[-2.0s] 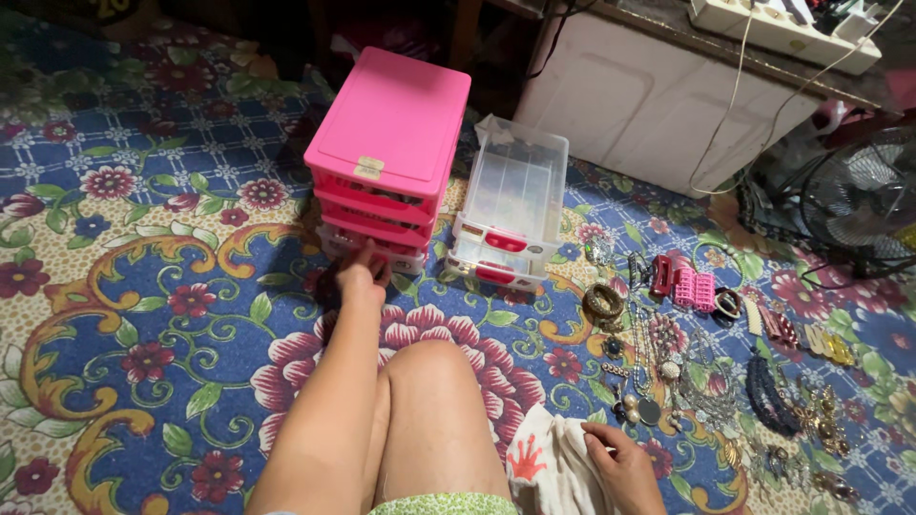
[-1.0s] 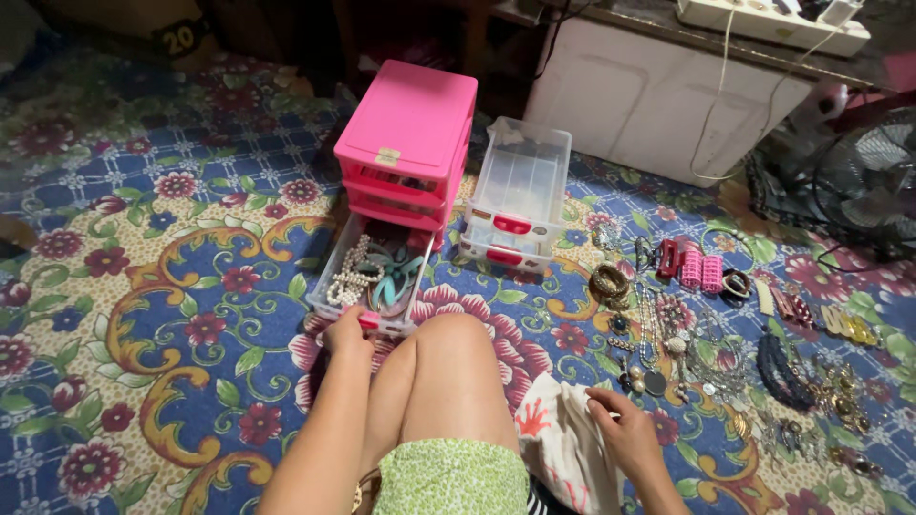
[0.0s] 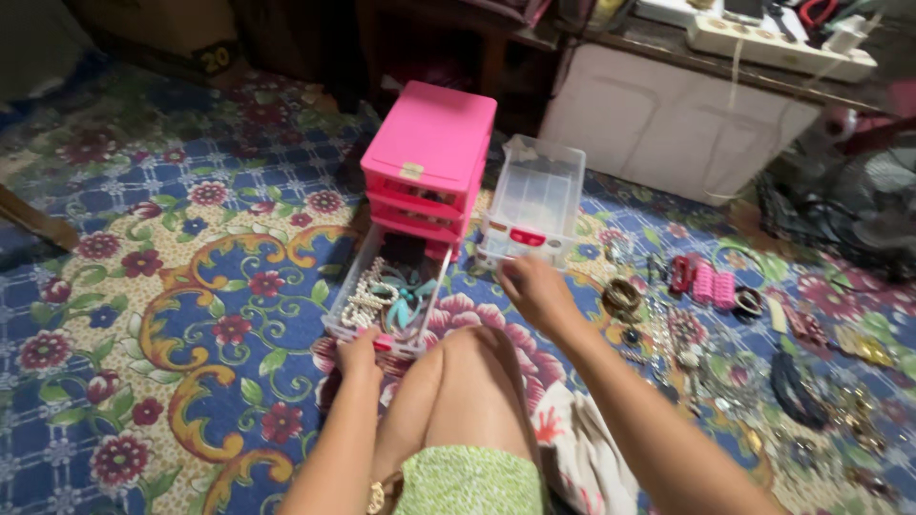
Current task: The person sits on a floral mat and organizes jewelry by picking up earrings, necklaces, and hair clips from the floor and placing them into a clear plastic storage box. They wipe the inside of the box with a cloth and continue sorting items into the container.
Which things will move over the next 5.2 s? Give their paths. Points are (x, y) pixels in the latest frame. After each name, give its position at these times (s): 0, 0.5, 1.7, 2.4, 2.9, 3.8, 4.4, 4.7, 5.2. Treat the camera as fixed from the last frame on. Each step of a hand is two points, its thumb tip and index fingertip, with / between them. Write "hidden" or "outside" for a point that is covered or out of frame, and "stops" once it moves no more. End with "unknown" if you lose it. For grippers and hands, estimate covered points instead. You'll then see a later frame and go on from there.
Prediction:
clear plastic drawer with pink handle and jewelry: (389, 295) (393, 293) (346, 311) (609, 335) (581, 354) (573, 356) stops
black card sleeve: (404, 252) (404, 252) (404, 252) (404, 252) (404, 252) (606, 347) (664, 366) (652, 377) (625, 379)
left hand: (377, 327)/(365, 323) (379, 338)/(380, 344) (282, 349)/(286, 354) (525, 299)/(520, 308) (512, 328)/(503, 335) (602, 361)/(599, 355) (623, 379)/(649, 355) (618, 371)/(647, 359) (617, 374)/(607, 335)
right hand: (503, 281)/(504, 269) (432, 182)/(430, 162) (546, 324)/(548, 309) (655, 464)/(647, 439) (665, 414)/(660, 418) (595, 375)/(632, 347) (686, 388)/(681, 344) (696, 395)/(694, 365) (671, 395)/(669, 379)

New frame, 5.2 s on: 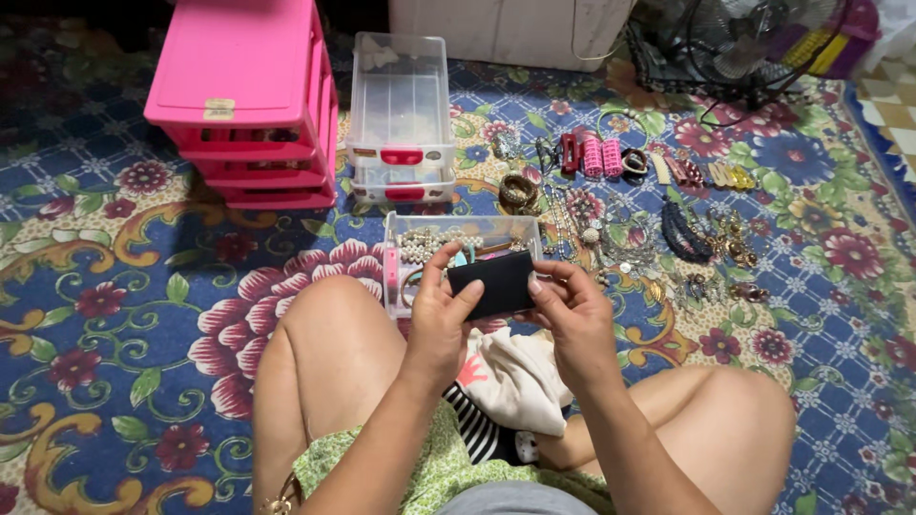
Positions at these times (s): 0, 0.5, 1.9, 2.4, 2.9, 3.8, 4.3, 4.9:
black card sleeve: (491, 285) (501, 286) (480, 286) (476, 292) (497, 279) (518, 240) (486, 195) (470, 202)
gold hair claw clip: (283, 498) (283, 498) (283, 498) outside (345, 447) (509, 311) (537, 289) (539, 140)
left hand: (479, 284)/(464, 243) (459, 273)/(472, 274) outside outside/(232, 491) (321, 466)/(311, 446) (451, 287)/(473, 283) (429, 255)/(453, 249) (434, 263)/(458, 266)
right hand: (537, 285)/(535, 268) (523, 299)/(522, 302) (524, 301)/(524, 301) (520, 307)/(520, 307) (523, 302)/(523, 304) (519, 315)/(503, 310) (542, 303)/(533, 292) (544, 148)/(551, 144)

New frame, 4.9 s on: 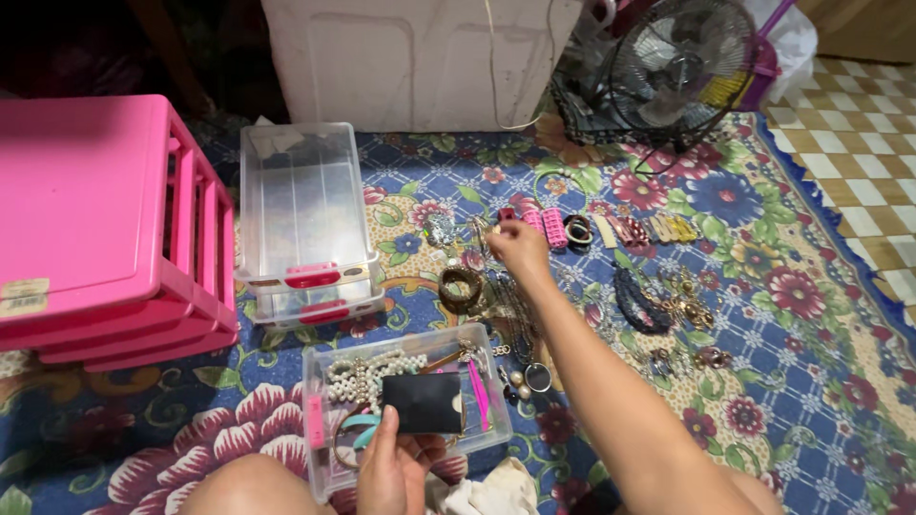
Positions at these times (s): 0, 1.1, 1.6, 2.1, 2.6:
gold hair claw clip: (487, 236) (425, 237) (426, 233) (466, 226) (466, 241)
right hand: (492, 238)/(499, 230) (432, 211)/(433, 216) (439, 212)/(439, 224) (475, 212)/(477, 223) (470, 217)/(481, 222)

